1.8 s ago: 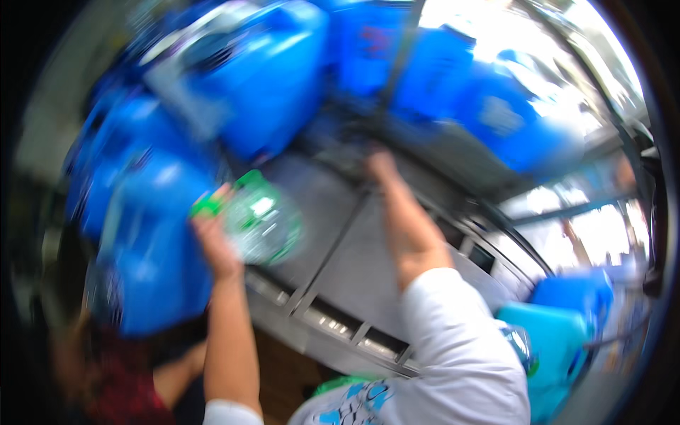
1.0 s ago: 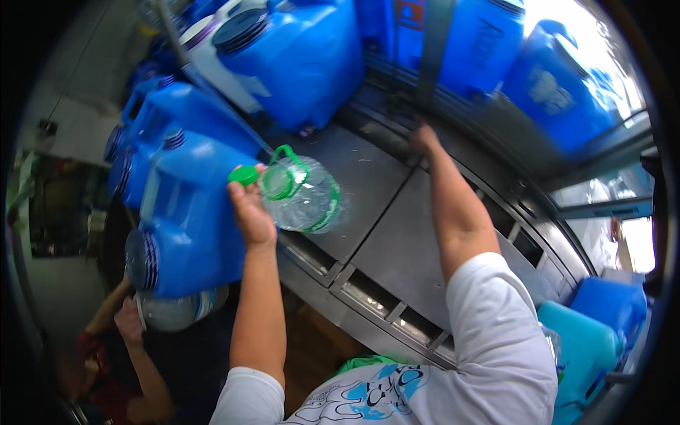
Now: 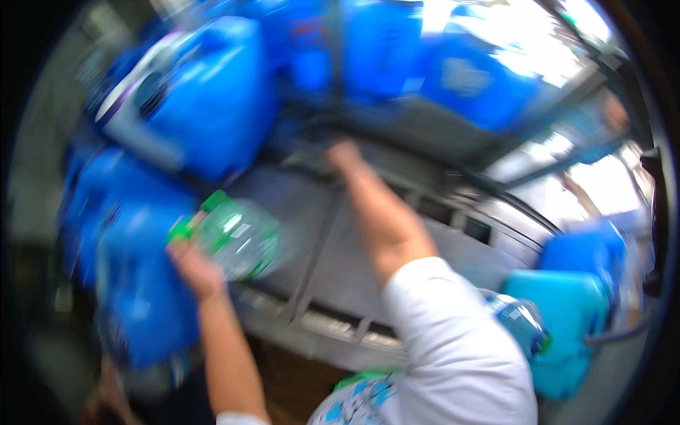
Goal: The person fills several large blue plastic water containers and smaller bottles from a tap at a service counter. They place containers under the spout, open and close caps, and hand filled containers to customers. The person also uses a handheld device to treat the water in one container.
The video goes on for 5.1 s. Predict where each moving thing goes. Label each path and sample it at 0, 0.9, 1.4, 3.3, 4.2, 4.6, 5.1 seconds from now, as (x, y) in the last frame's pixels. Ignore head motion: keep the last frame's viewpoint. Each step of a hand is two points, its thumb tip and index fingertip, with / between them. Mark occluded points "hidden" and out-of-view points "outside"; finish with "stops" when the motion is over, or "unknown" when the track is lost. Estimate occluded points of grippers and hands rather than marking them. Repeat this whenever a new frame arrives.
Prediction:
small clear bottle with green label and handle: (239, 239) (236, 260) (231, 262) (230, 272) (384, 300) (439, 330) (457, 358)
green bottle cap: (183, 228) (182, 250) (178, 249) hidden (402, 298) (467, 340) (466, 343)
left hand: (172, 239)/(185, 220) (168, 262)/(181, 240) (166, 261)/(175, 240) (191, 264)/(200, 238) (358, 257)/(373, 258) (409, 309)/(400, 301) (459, 351)/(475, 312)
right hand: (327, 154)/(328, 138) (325, 162)/(327, 143) (322, 164)/(324, 144) (222, 262)/(221, 243) (397, 312)/(417, 290) (460, 349)/(481, 332) (457, 387)/(463, 374)

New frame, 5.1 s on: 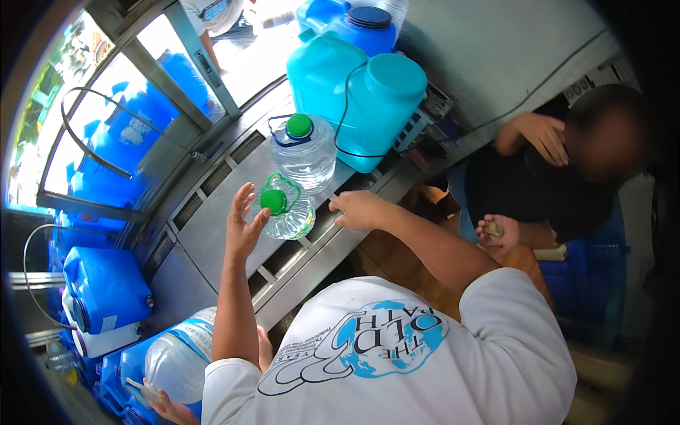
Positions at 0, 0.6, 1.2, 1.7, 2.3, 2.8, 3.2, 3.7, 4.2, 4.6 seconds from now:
small clear bottle with green label and handle: (288, 214) (301, 220) (399, 195) (406, 178) (414, 179) (423, 185) (465, 222) (465, 259) (426, 243) (381, 206)
green bottle cap: (273, 201) (293, 203) (397, 167) (420, 158) (419, 162) (432, 172) (475, 214) (482, 257) (443, 238) (393, 193)
clear bottle with blue label and handle: (303, 155) (303, 155) (303, 155) (310, 157) (319, 162) (374, 197) (404, 198) (428, 176) (415, 156) (417, 151)
left hand: (270, 211)/(248, 184) (305, 216)/(296, 189) (405, 177)/(401, 152) (293, 132)/(292, 121) (312, 151)/(315, 132) (398, 173)/(397, 155) (446, 163)/(440, 148) (458, 103)/(438, 109) (432, 83)/(423, 91) (443, 98)/(435, 102)
right hand: (338, 222)/(334, 210) (305, 194)/(303, 185) (403, 153)/(400, 142) (422, 152)/(425, 139) (438, 195)/(446, 174) (433, 159)/(427, 161) (472, 199)/(469, 201) (479, 246)/(478, 246) (427, 221)/(426, 220) (380, 176)/(377, 174)

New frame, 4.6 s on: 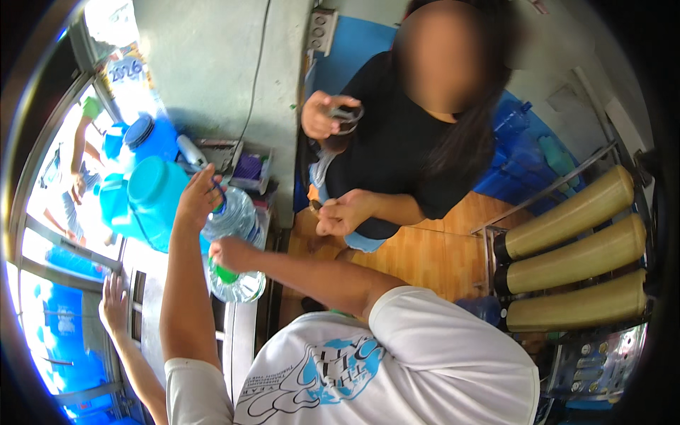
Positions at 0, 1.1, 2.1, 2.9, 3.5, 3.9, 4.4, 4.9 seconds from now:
payment coins: (317, 205) hidden (286, 367) outside hidden outside hidden hidden
left hand: (208, 166)/(214, 167) (198, 236)/(203, 230) (286, 384)/(283, 381) unknown
right hand: (216, 261)/(215, 260) (259, 262)/(261, 249) (281, 309)/(282, 310) (251, 384)/(244, 380) outside outside outside outside

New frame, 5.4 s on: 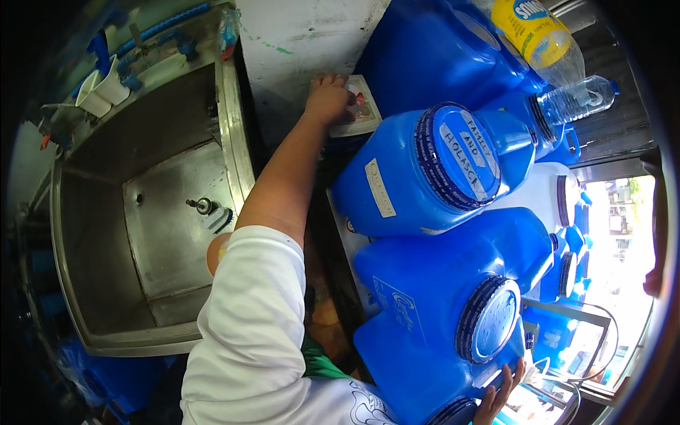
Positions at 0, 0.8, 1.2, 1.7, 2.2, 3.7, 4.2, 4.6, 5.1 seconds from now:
change coin: hidden hidden (398, 62) outside outside hidden hidden hidden hidden
left hand: (348, 116)/(353, 103) (365, 99)/(360, 95) (401, 50)/(398, 53) outside outside (500, 390)/(520, 369) (511, 316)/(518, 280) (501, 278)/(505, 252) (498, 247)/(499, 234)
right hand: (493, 385)/(505, 366) (489, 386)/(505, 366) (484, 386)/(499, 368) outside outside outside outside outside outside

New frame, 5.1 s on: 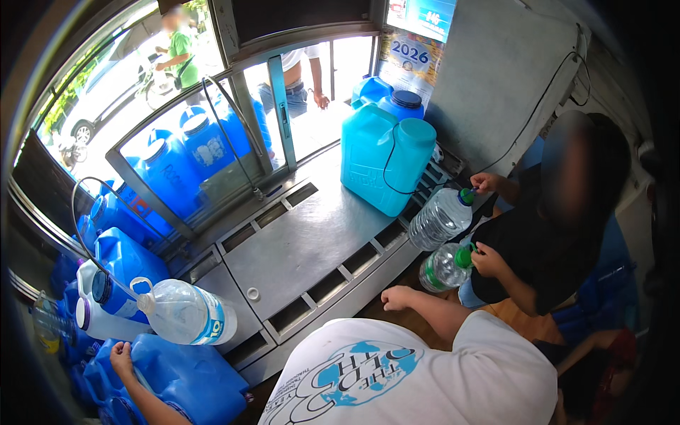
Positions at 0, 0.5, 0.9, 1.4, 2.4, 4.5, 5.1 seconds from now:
black power cord: (388, 161) (393, 156) (398, 150) (412, 180) (431, 226) hidden hidden
aluminium-framed glass door: hidden hidden hidden hidden hidden (534, 162) (499, 164)
left hand: (126, 343)/(122, 342) (136, 346)/(117, 342) (155, 373)/(126, 369) (154, 367)/(126, 363) (269, 334)/(253, 321) (505, 230)/(511, 215) (471, 183)/(460, 179)
right hand: (385, 308)/(384, 301) (377, 174)/(382, 170) (413, 124)/(409, 123) (453, 203)/(455, 205) (442, 182)/(446, 174) (495, 269)/(497, 267) (521, 348)/(522, 349)

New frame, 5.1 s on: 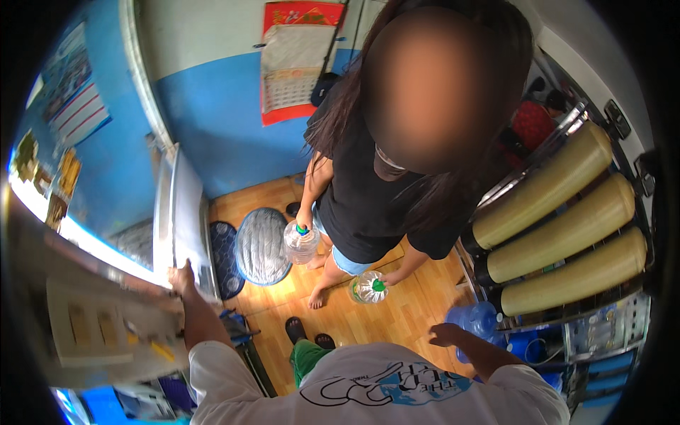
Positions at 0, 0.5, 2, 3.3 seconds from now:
aluminium-framed glass door: (183, 207) (172, 194) (240, 95) (272, 80)
left hand: (189, 261)/(178, 269) (205, 264)/(179, 268) (288, 392)/(279, 399) (301, 390)/(289, 401)
right hand: (428, 344)/(430, 334) (419, 342)/(421, 332) outside outside

